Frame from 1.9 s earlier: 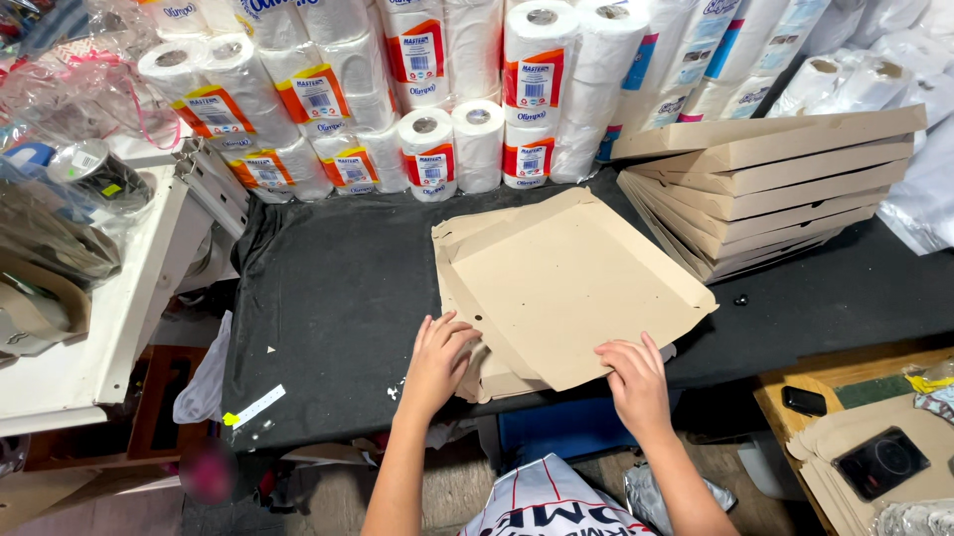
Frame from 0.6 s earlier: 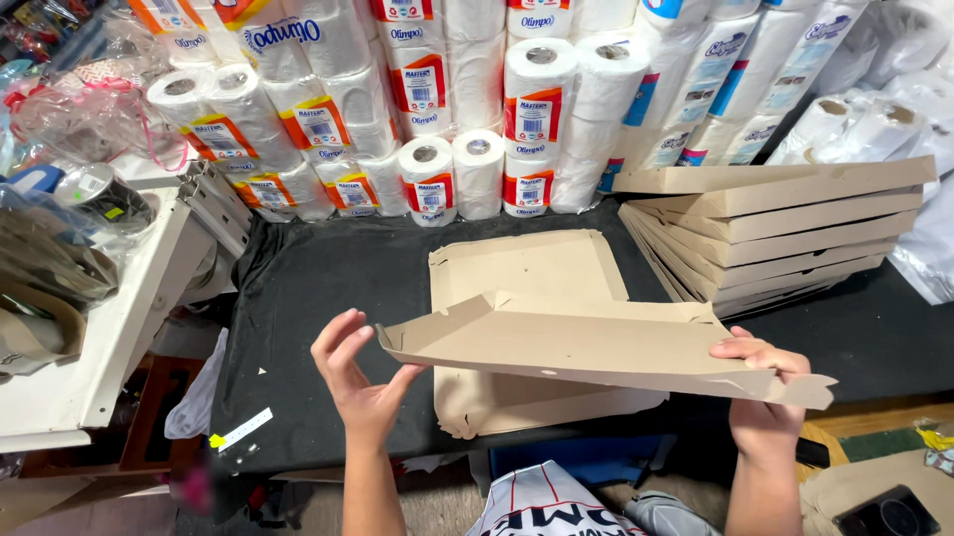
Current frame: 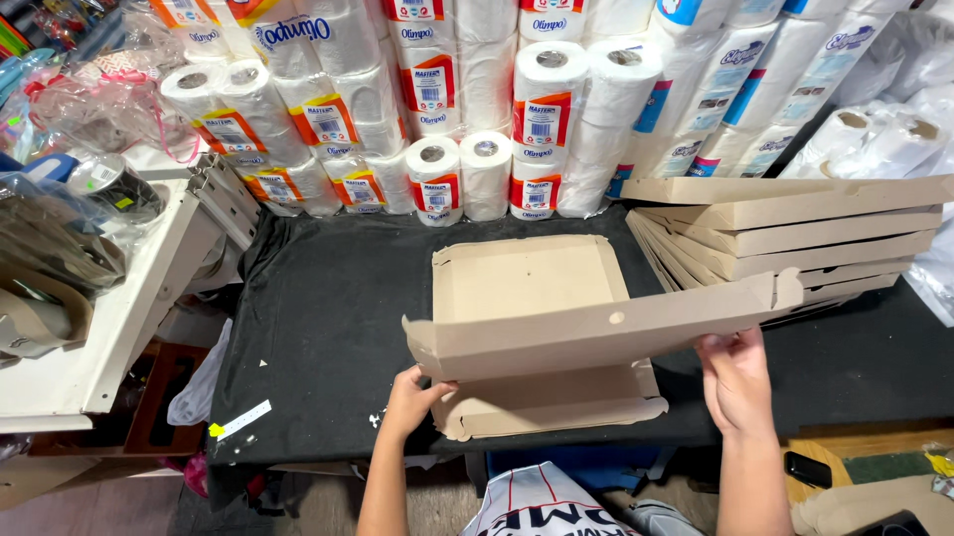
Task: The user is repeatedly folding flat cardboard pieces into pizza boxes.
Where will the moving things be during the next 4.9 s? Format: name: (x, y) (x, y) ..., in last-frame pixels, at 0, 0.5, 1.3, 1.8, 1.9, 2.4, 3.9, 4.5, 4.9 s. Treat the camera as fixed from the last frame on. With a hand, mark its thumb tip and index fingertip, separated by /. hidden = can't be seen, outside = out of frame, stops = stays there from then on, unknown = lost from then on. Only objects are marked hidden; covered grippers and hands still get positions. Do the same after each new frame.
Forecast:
brown cardboard pizza box tray: (593, 333) (544, 288) (538, 329) (538, 329) (536, 326) (537, 333) (577, 338) stops
left hand: (459, 388)/(455, 377) (444, 375)/(444, 378) (466, 387)/(443, 384) (478, 391)/(438, 378) (477, 391)/(439, 366) (520, 394)/(514, 372) (681, 253)/(674, 218) (683, 203)/(691, 174) (658, 236)/(662, 214)
right hand: (705, 335)/(725, 313) (642, 358)/(643, 344) (641, 348)/(643, 352) (633, 362)/(649, 356) (633, 364)/(653, 354) (632, 391)/(647, 371) (719, 325)/(725, 310) (718, 306)/(721, 290) (714, 312)/(720, 292)

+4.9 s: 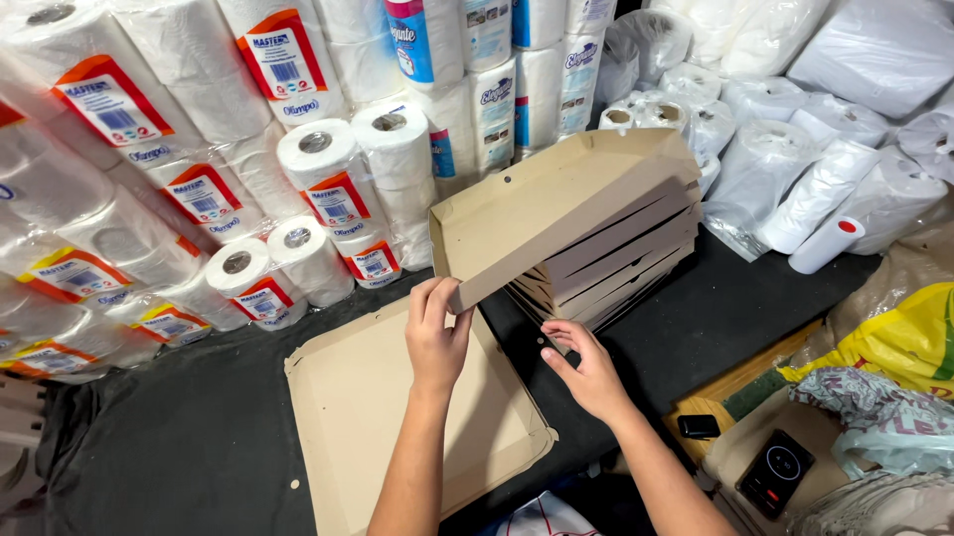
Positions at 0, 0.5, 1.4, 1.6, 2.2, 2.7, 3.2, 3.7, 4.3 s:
brown cardboard pizza box tray: (555, 205) (497, 290) (365, 403) (372, 401) (376, 398) (371, 399) (404, 391) (396, 382) (378, 400)
left hand: (466, 298)/(457, 281) (387, 436)/(379, 442) outside/(417, 523) outside (414, 525)/(430, 511) (435, 504)/(432, 491) (379, 517)/(374, 515) (391, 509)/(381, 519) (449, 513)/(463, 485)
right hand: (543, 352)/(545, 328) (501, 422)/(507, 367) (423, 486)/(451, 434) (432, 480)/(451, 431) (435, 472)/(460, 415) (453, 458)/(456, 404) (497, 394)/(491, 370) (509, 364)/(496, 348) (449, 459)/(463, 404)

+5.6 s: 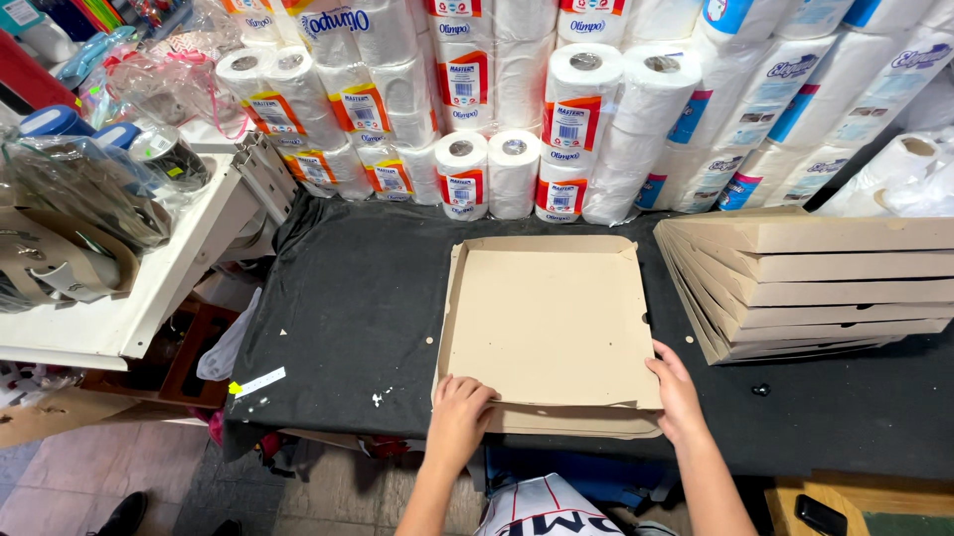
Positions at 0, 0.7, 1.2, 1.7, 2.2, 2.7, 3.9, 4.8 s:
brown cardboard pizza box tray: (549, 325) (566, 310) (542, 324) (545, 327) (551, 335) (574, 345) stops
left hand: (493, 407)/(495, 402) (545, 406)/(537, 413) (565, 456)/(568, 448) (555, 444)/(560, 442) (546, 441)/(540, 422) (456, 404)/(465, 408) (522, 444)/(529, 451) (526, 434)/(530, 436)
right hand: (649, 360)/(645, 343) (603, 376)/(608, 368) (604, 376)/(606, 357) (603, 380)/(604, 362) (636, 374)/(632, 358) (671, 371)/(664, 357) (574, 425)/(565, 404) (583, 441)/(580, 443)

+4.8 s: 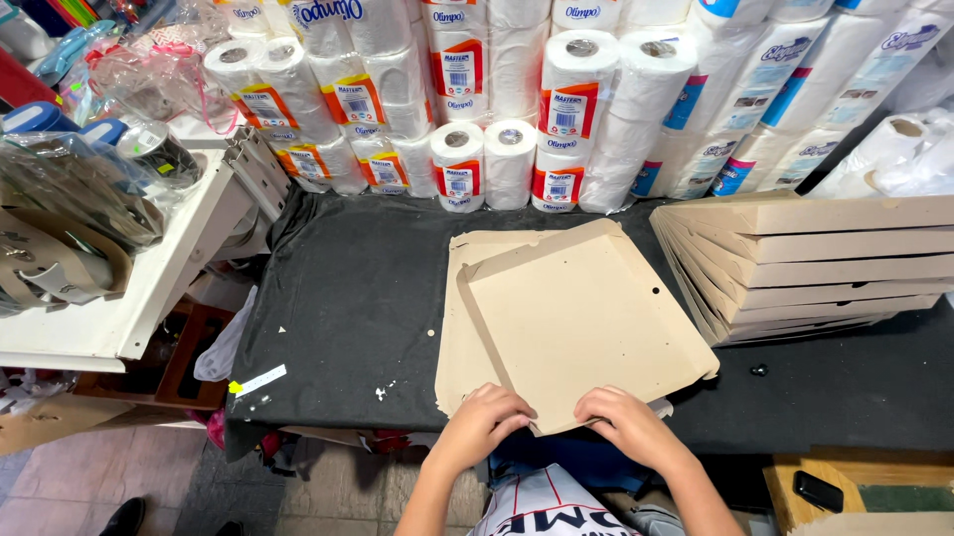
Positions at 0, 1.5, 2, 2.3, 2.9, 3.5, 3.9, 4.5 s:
brown cardboard pizza box tray: (578, 323) (574, 324) (575, 271) (554, 275) (545, 321) stops
left hand: (529, 418)/(532, 421) (469, 387)/(464, 364) (448, 365)/(442, 367) (450, 359)/(444, 367) (467, 375)/(442, 363) (475, 369)/(471, 343) (561, 365)/(556, 332) (698, 289)/(700, 244)
right hand: (584, 424)/(582, 426) (651, 377)/(657, 349) (670, 354)/(671, 335) (667, 345)/(668, 333) (636, 363)/(658, 352) (636, 365)/(638, 341) (655, 359)/(659, 332) (719, 298)/(739, 273)

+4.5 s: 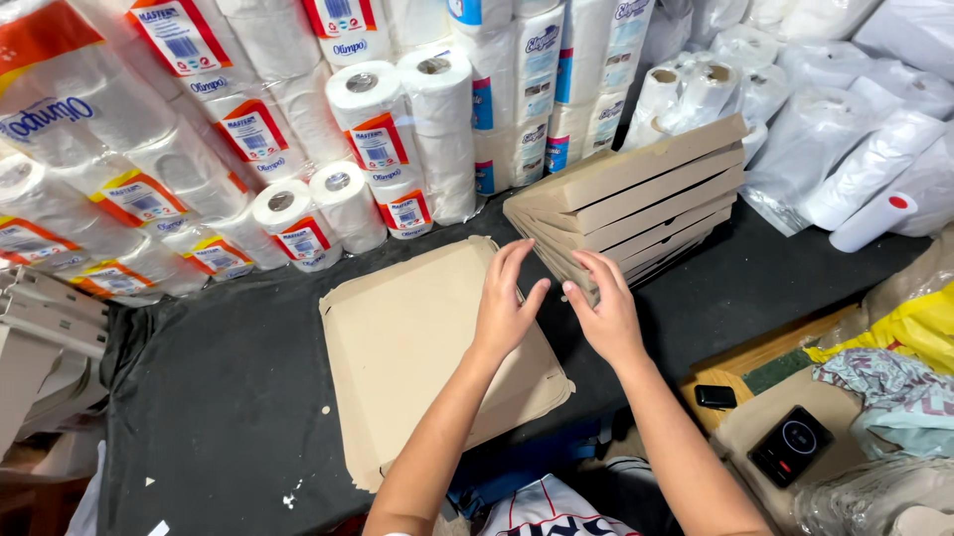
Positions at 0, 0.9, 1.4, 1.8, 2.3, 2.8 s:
brown cardboard pizza box tray: (629, 167) (648, 139) (635, 185) (456, 283) (397, 354) (408, 361)
left hand: (546, 281)/(532, 240) (568, 199)/(555, 175) (553, 296)/(541, 261) (500, 396)/(509, 398) (479, 444)/(483, 441) (487, 438)/(492, 436)
right hand: (565, 282)/(573, 254) (579, 246)/(587, 216) (578, 282)/(593, 246) (562, 330)/(551, 298) (490, 401)/(505, 346) (486, 411)/(503, 363)

